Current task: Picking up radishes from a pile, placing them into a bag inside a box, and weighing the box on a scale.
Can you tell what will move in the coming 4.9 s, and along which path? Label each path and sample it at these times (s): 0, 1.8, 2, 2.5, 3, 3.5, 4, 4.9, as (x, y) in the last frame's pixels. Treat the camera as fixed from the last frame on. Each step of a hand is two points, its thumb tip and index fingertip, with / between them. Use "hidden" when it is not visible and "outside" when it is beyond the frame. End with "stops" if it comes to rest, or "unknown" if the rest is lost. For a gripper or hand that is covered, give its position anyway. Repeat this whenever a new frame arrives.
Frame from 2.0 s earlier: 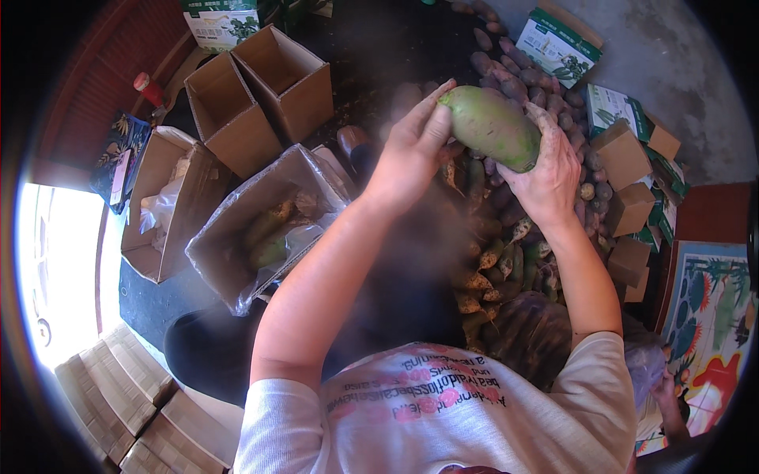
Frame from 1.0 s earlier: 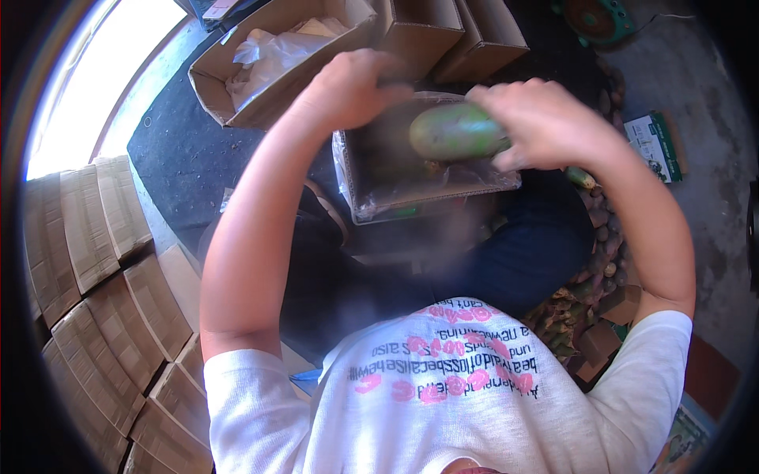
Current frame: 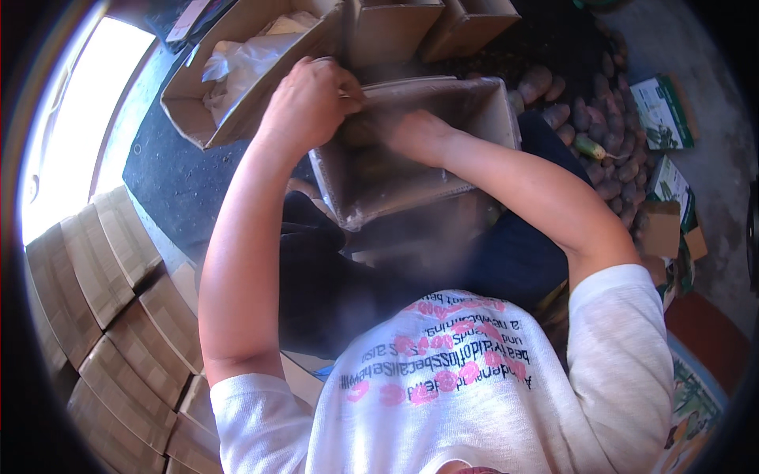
large green radish with pale root: hidden (540, 285) (540, 285) (540, 285) (540, 285) (536, 278) (538, 274) (523, 259)
left hand: (349, 103)/(352, 95) (258, 71)/(259, 49) (231, 74)/(230, 57) (153, 102)/(152, 91) (168, 106)/(167, 91) (161, 101)/(161, 90) (181, 103)/(178, 88) (145, 109)/(144, 89)
right hand: (393, 138)/(370, 128) (490, 302)/(494, 290) (488, 314)/(491, 305) (498, 298)/(505, 281) (517, 286)/(526, 267) (537, 292)/(554, 269) (533, 268)/(547, 248) (527, 282)/(541, 256)

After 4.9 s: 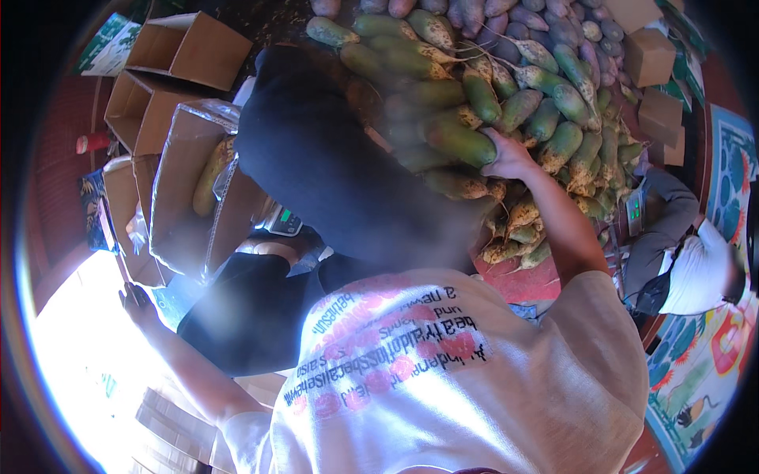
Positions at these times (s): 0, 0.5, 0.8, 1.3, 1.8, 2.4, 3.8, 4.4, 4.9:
large green radish with pale root: (465, 143) (478, 122) (487, 108) (494, 89) (462, 16) (185, 224) (194, 217) (192, 222) (194, 228)
left hand: (121, 300)/(111, 293) (123, 294)/(110, 290) (127, 282)/(123, 274) (110, 271)/(103, 265) (99, 256)/(96, 245) (150, 243)/(148, 237) (151, 244)/(149, 238) (147, 242)/(142, 232) (135, 254)/(128, 247)
right hand: (481, 167)/(475, 127) (511, 118)/(485, 130) (506, 116)/(502, 107) (500, 113)/(513, 88) (489, 42)/(493, 8) (200, 202)/(168, 197) (200, 186)/(191, 155) (223, 197)/(196, 181) (179, 199)/(162, 172)

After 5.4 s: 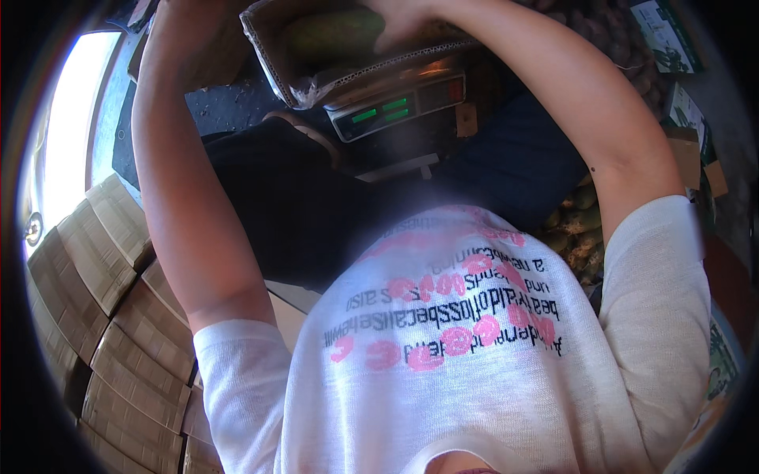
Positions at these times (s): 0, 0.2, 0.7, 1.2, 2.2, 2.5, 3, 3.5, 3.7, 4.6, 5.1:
large green radish with pale root: (338, 36) (336, 37) (539, 126) (609, 187) (626, 128) (626, 128) (626, 128) (626, 128) (626, 128) hidden hidden
green radish with thin root tail: hidden hidden hidden (531, 148) (531, 148) (530, 148) (524, 150) (603, 166) (614, 168) hidden (348, 41)
cardboard box lined with plastic bag: (362, 47) (362, 47) (362, 47) (362, 47) (362, 47) (362, 47) (362, 47) (362, 47) (362, 47) (379, 27) (383, 36)
left hand: outside outside (199, 5)/outside (188, 4)/outside (161, 42)/(164, 27) (169, 39)/(169, 27) (158, 55)/(157, 42) (153, 50)/(153, 32) (166, 28)/(166, 9) outside outside
right hand: (384, 53)/(367, 4) (390, 59)/(356, 1) (675, 167)/(701, 119) (585, 204)/(606, 188) (585, 164)/(601, 146) (545, 174)/(554, 144) (534, 173)/(542, 141) (609, 176)/(581, 163) (630, 178)/(606, 159) unknown

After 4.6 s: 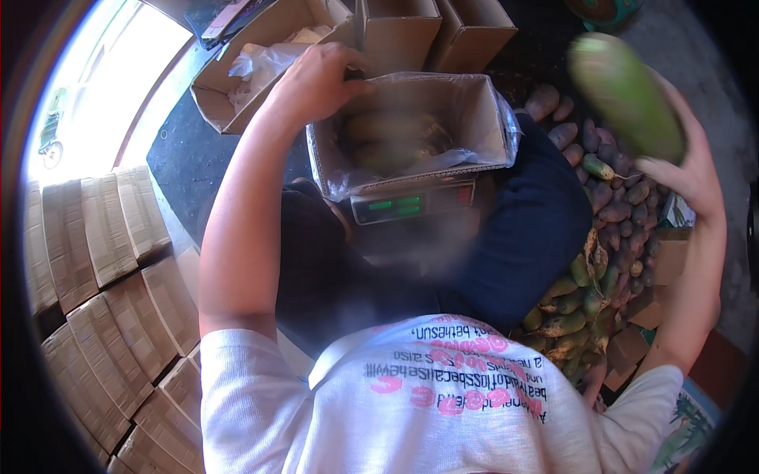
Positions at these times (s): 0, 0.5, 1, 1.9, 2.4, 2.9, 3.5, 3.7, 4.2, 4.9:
green radish with thin root tail: (626, 98) (381, 141) (387, 145) (378, 144) (373, 144) (650, 292) hidden hidden hidden hidden
cardboard box lined with plastic bag: (409, 133) (409, 142) (395, 149) (395, 149) (395, 149) (395, 149) (395, 149) (395, 149) (413, 136) (417, 147)
left hand: (364, 80)/(365, 60) (344, 91)/(344, 79) (313, 74)/(309, 54) unknown
right hand: (644, 166)/(638, 82) (415, 155)/(389, 110) (524, 67)/(520, 56) (395, 156)/(378, 114) (401, 161)/(369, 106) (656, 261)/(696, 222) (539, 311)/(563, 288) (538, 320)/(564, 300) (503, 156)/(486, 130) (420, 153)/(428, 115)

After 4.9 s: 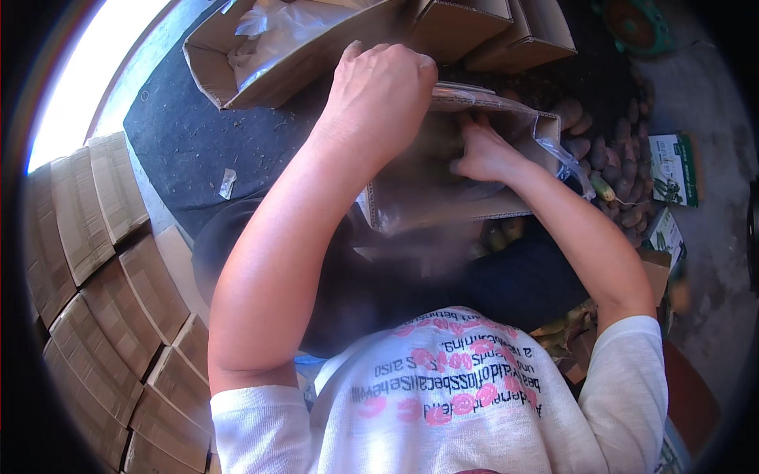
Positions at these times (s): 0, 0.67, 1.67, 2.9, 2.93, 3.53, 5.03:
long green radish: hidden hidden (532, 356) (527, 355) (529, 356) (574, 348) (561, 344)
cardboard box lined with plastic bag: (457, 164) (477, 165) (512, 231) stops
left hand: (412, 92)/(413, 84) (392, 76)/(388, 60) (303, 25)/(314, 4) (382, 11)/outside (403, 11)/outside (606, 334)/(610, 314) (571, 278)/(565, 274)
right hand: (452, 165)/(462, 119) (689, 313)/(712, 266) (585, 337)/(594, 330) (514, 361)/(504, 351) (518, 362)/(507, 351) (563, 363)/(565, 344) (487, 330)/(507, 318)

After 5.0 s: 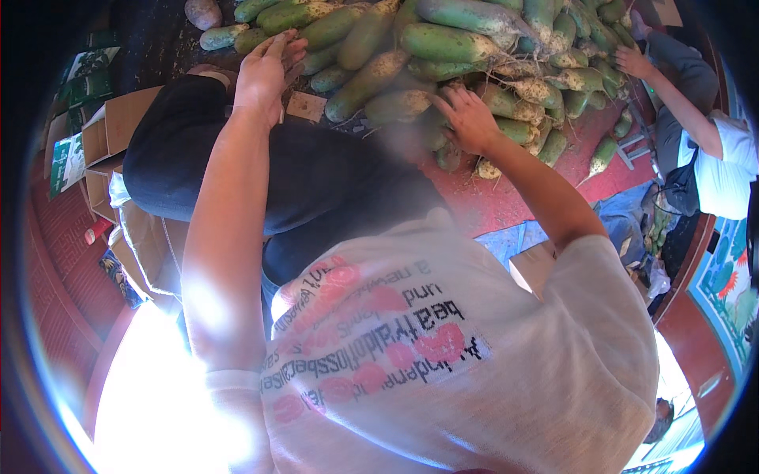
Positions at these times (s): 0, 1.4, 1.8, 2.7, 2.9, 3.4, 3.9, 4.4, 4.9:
stubby green radish with long root: (440, 122) (440, 122) (451, 120) (386, 79) (361, 48) outside (186, 18) hidden hidden
left hand: (281, 36)/(295, 32) (274, 51)/(279, 42) (288, 48)/(292, 40) (414, 60)/(389, 0) outside outside (163, 16)/(182, 1) unknown
right hand: (447, 124)/(430, 91) (471, 155)/(502, 173) (436, 152)/(468, 142) (459, 42)/(428, 47) (438, 20)/(414, 20) outside outside unknown

